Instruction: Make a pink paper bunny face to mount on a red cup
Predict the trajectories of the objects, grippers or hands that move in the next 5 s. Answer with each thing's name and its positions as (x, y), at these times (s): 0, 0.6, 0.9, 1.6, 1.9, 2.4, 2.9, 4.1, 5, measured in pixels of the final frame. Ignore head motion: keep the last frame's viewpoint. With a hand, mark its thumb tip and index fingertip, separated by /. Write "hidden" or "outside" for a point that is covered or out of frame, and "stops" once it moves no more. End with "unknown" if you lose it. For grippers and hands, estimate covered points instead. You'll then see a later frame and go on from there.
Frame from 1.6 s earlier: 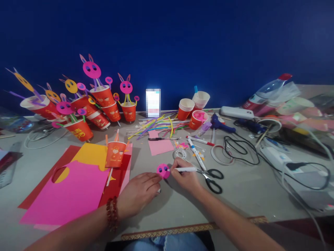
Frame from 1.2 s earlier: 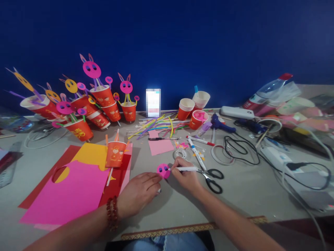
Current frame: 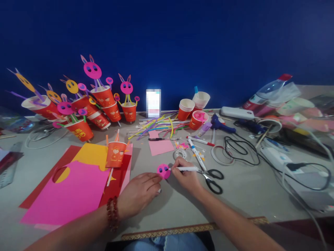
white marker with black band: (185, 169) (185, 169) (185, 169) (185, 169) (187, 167) (187, 168) (188, 176) (197, 187) (214, 160)
left hand: (158, 192)/(161, 189) (158, 192)/(160, 189) (158, 192)/(161, 189) (158, 192)/(161, 188) (158, 191)/(162, 188) (159, 192)/(162, 188) (157, 185)/(161, 181) (173, 191)/(171, 190) (159, 156)/(159, 149)
right hand: (174, 168)/(176, 172) (174, 168)/(176, 172) (174, 169)/(175, 173) (174, 168)/(176, 172) (174, 165)/(176, 170) (173, 165)/(176, 168) (173, 175)/(176, 177) (183, 178)/(183, 191) (216, 153)/(206, 151)

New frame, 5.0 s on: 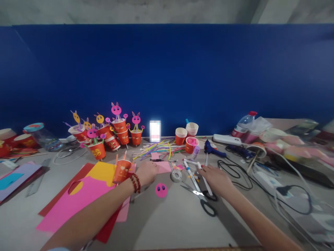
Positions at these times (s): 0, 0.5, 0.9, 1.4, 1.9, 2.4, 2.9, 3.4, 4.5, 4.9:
round pink paper bunny face: (161, 190) (161, 189) (154, 185) (153, 182) (151, 177) stops
light pink paper scrap: (163, 167) (162, 166) (148, 152) (156, 195) (158, 210) (161, 211) (162, 207) (163, 203) (155, 196) (155, 196)
thin black pen: (163, 161) (163, 161) (163, 161) (163, 161) (163, 161) (163, 161) (163, 161) (163, 161) (161, 161) (175, 188)
small black pen cap: hidden hidden hidden hidden hidden hidden hidden hidden (151, 162) (159, 192)
left hand: (158, 176)/(159, 169) (157, 171)/(157, 167) (140, 150)/(141, 152) (145, 184)/(145, 187) (153, 196)/(156, 203) (153, 209)/(161, 206) (159, 225)/(164, 207) (158, 226)/(166, 202) (148, 187)/(149, 171) (161, 196)/(156, 196)
right hand: (207, 174)/(199, 172) (168, 206)/(164, 199) (162, 203)/(158, 192) (171, 196)/(169, 190) (180, 223)/(173, 220) (177, 229)/(174, 232) (171, 224)/(166, 219) (182, 199)/(177, 196) (170, 159)/(169, 161) (163, 181)/(170, 190)

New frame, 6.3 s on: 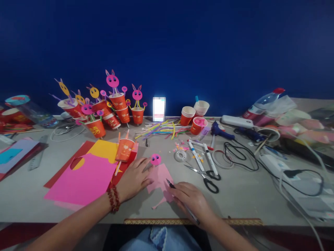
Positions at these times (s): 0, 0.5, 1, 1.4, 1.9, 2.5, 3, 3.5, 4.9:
light pink paper scrap: (161, 178) (159, 174) (160, 171) (160, 168) (161, 168) (161, 168) (161, 168) hidden (161, 168)
thin black pen: (183, 202) (179, 196) (184, 183) stops
left hand: (152, 179)/(154, 168) (157, 190)/(163, 181) stops
right hand: (176, 197)/(168, 193) (174, 191)/(165, 186) (175, 183)/(174, 185) (175, 184)/(175, 187) (175, 183)/(174, 186) (175, 183)/(175, 187) (175, 185)/(175, 189) (176, 186)/(177, 191) (175, 183)/(174, 186)

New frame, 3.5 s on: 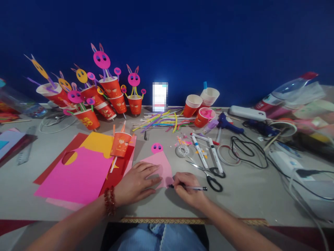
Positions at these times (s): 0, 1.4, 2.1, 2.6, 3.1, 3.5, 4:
right hand: (177, 185)/(179, 191) (176, 182)/(175, 186) (177, 182)/(177, 187) (178, 182)/(180, 189) (178, 184)/(181, 191) (179, 186)/(181, 193) (180, 180)/(180, 185)

